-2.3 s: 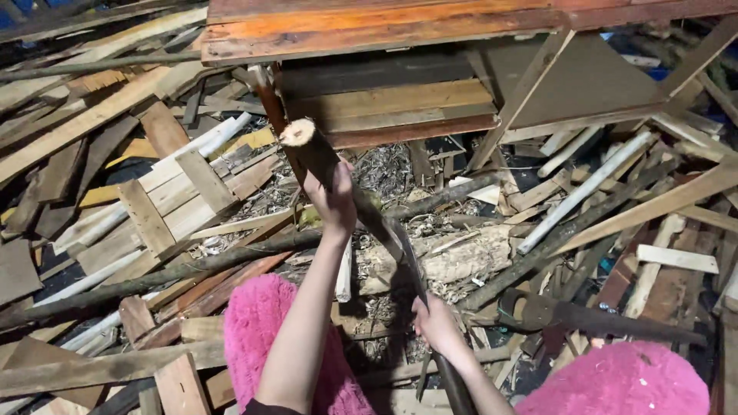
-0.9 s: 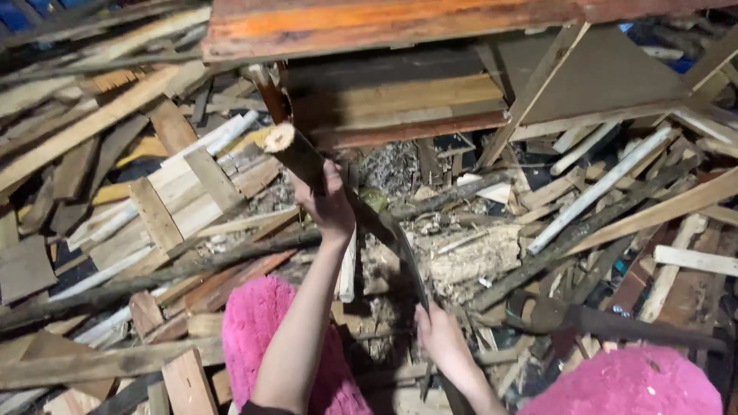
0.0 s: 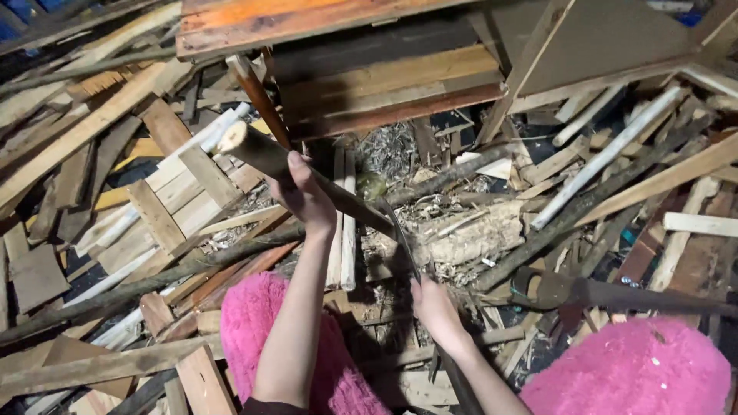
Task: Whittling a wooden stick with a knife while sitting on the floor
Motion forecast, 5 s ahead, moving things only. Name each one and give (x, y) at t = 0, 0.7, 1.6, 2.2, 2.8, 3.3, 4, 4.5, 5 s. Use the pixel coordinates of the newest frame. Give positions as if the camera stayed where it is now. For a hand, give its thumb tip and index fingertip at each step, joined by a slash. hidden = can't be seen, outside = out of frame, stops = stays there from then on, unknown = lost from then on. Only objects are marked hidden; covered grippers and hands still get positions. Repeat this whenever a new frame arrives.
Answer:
bark-covered wooden stick: (314, 186) (312, 194) (311, 198) (313, 195) (320, 207) (318, 201) (320, 202) (320, 204) (314, 194)
left hand: (292, 162)/(307, 163) (284, 158)/(308, 171) (276, 154)/(306, 178) (279, 158)/(302, 182) (289, 174)/(308, 178) (282, 170)/(308, 173) (291, 167)/(310, 171) (292, 169)/(308, 174) (288, 154)/(310, 173)
right hand: (417, 288)/(417, 295) (415, 288)/(417, 288) (411, 289)/(413, 296) (408, 286)/(409, 299) (407, 291)/(407, 293) (414, 288)/(413, 293) (412, 289)/(413, 295) (422, 296)/(420, 302) (403, 289)/(400, 297)

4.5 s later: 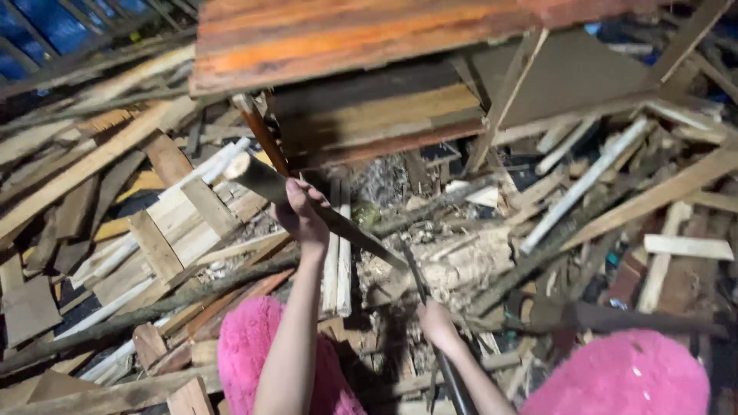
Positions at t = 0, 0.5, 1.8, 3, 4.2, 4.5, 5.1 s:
long knife with dark handle: (429, 311) (413, 304) (420, 310) (422, 300) (424, 311) (419, 309) (427, 302)
left hand: (293, 181)/(308, 186) (290, 167)/(311, 185) (300, 177)/(310, 175) (273, 180)/(309, 190) (278, 187)/(302, 185) (280, 185)/(304, 181) (283, 185)/(302, 181)
right hand: (418, 306)/(416, 313) (399, 298)/(396, 307) (412, 300)/(409, 293) (412, 297)/(407, 301) (415, 301)/(412, 315) (409, 300)/(409, 305) (420, 295)/(421, 310)

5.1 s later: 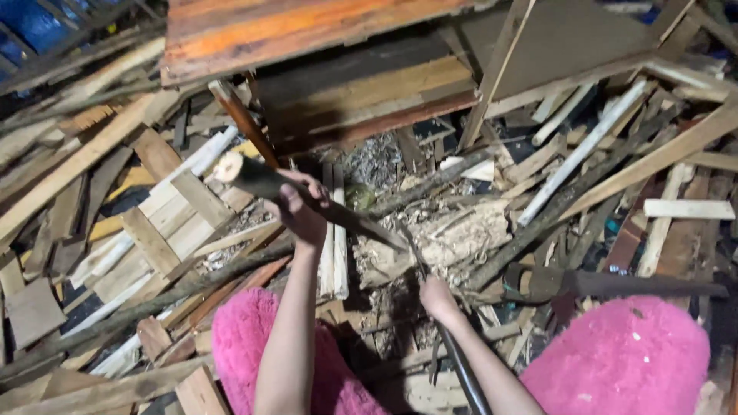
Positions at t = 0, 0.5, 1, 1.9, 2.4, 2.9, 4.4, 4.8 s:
bark-covered wooden stick: (314, 205) (313, 194) (305, 226) (315, 218) (305, 216) (308, 222) (340, 198) (315, 202)
long knife with dark handle: (430, 294) (434, 298) (424, 300) (415, 306) (414, 307) (412, 307) (425, 292) (415, 294)
left hand: (275, 185)/(294, 180) (284, 175)/(290, 156) (248, 206)/(277, 202) (302, 187)/(313, 186) (295, 190)/(301, 182) (291, 188)/(295, 180) (352, 180)/(349, 188) (323, 179)/(320, 192)
right hand: (422, 288)/(425, 302) (424, 285)/(423, 288) (415, 289)/(410, 282) (409, 306)/(402, 288) (403, 302)/(399, 294) (404, 298)/(402, 290) (421, 290)/(419, 298) (399, 285)/(400, 277)

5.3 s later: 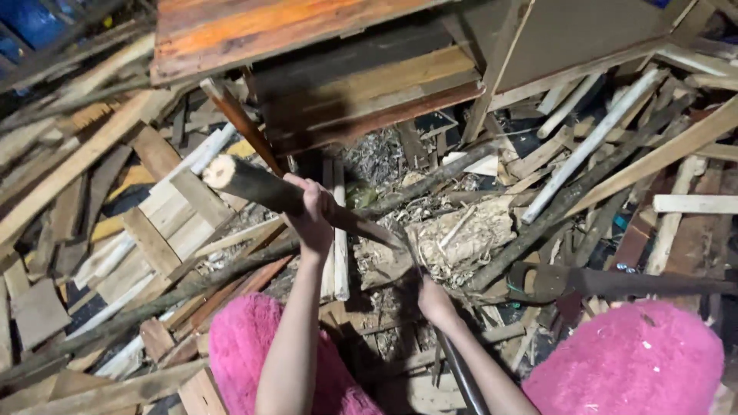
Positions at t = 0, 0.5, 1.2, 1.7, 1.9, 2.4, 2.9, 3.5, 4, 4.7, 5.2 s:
bark-covered wooden stick: (311, 207) (305, 201) (302, 207) (308, 206) (305, 205) (305, 193) (309, 200) (312, 212) (322, 209) (328, 198) (332, 193)
left hand: (310, 180)/(315, 196) (308, 176)/(313, 191) (302, 175)/(311, 201) (306, 173)/(316, 200) (304, 172)/(318, 201) (307, 169)/(298, 179) (306, 169)/(315, 190) (311, 188)/(310, 192) (322, 177)/(331, 200) (340, 169)/(326, 164) (343, 170)/(329, 163)
right hand: (419, 291)/(419, 284) (407, 284)/(405, 281) (405, 284)/(404, 286) (411, 288)/(412, 287) (409, 278)/(410, 281) (413, 278)/(412, 281) (408, 288)/(408, 282) (413, 280)/(411, 278) (413, 284)/(413, 281) (423, 291)/(424, 294) (423, 291)/(422, 297)

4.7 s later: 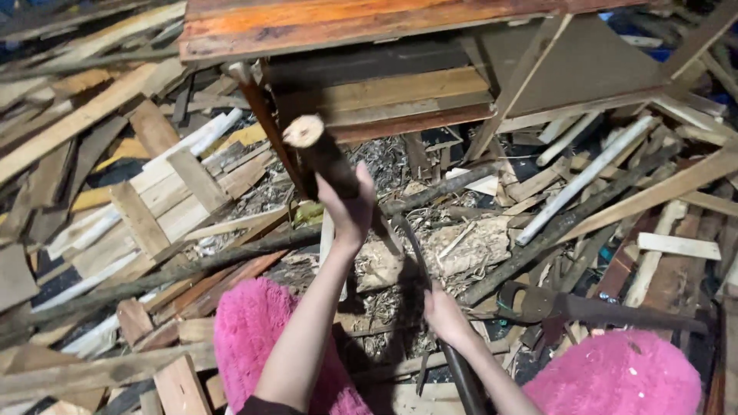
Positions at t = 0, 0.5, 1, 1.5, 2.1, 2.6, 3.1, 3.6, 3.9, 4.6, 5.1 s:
bark-covered wooden stick: (351, 191) (357, 186) (347, 186) (342, 199) (338, 190) (348, 199) (366, 202) (363, 202) (361, 204) stops
long knife with dark handle: (435, 304) (431, 300) (430, 292) (429, 293) (428, 282) (428, 285) (434, 296) (431, 295) (430, 300) (428, 296) (435, 292)
left hand: (365, 164)/(353, 158) (370, 165)/(357, 156) (367, 170)/(359, 173) (358, 180)/(343, 183) (346, 168)/(351, 182) (362, 181)/(351, 184) (383, 195)/(376, 191) (376, 193)/(371, 189) (380, 190)/(372, 189) (368, 183)/(364, 189) (376, 190)/(376, 199)
right hand: (427, 293)/(427, 296) (426, 293)/(424, 299) (420, 285)/(421, 281) (422, 286)/(419, 283) (420, 275)/(416, 281) (423, 279)/(417, 282) (427, 291)/(419, 287) (426, 294)/(424, 282) (425, 300)/(422, 296) (416, 296)/(417, 277) (423, 286)/(422, 275)

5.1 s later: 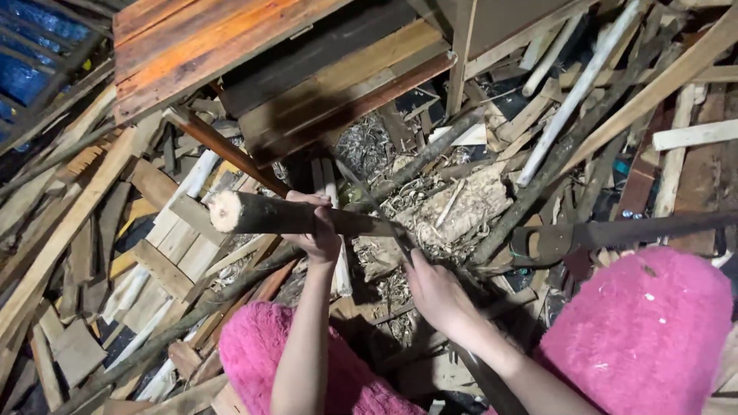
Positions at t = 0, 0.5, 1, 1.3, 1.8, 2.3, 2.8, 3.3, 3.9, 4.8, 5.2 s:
bark-covered wooden stick: (310, 219) (311, 219) (305, 224) (302, 215) (303, 218) (299, 211) (296, 208) (299, 201) (294, 215) (307, 219) (293, 220)
long knife with dark handle: (420, 278) (418, 283) (426, 290) (422, 288) (431, 289) (441, 287) (439, 287) (432, 275) (424, 284) (437, 275) (422, 276)
left hand: (324, 200)/(329, 207) (319, 192)/(321, 199) (307, 191)/(303, 202) (301, 199)/(306, 202) (298, 191)/(310, 199) (291, 189)/(304, 194) (295, 186)/(305, 191) (311, 179)/(312, 180) (295, 174)/(285, 176) (295, 184)/(295, 192) (276, 188)/(288, 200)
right hand: (404, 276)/(405, 264) (413, 290)/(411, 269) (414, 294)/(413, 277) (414, 291)/(415, 281) (419, 291)/(419, 278) (430, 285)/(430, 279) (427, 280)/(427, 283) (423, 273)/(418, 279) (413, 276)/(415, 282) (426, 268)/(425, 271) (413, 271)/(413, 271)

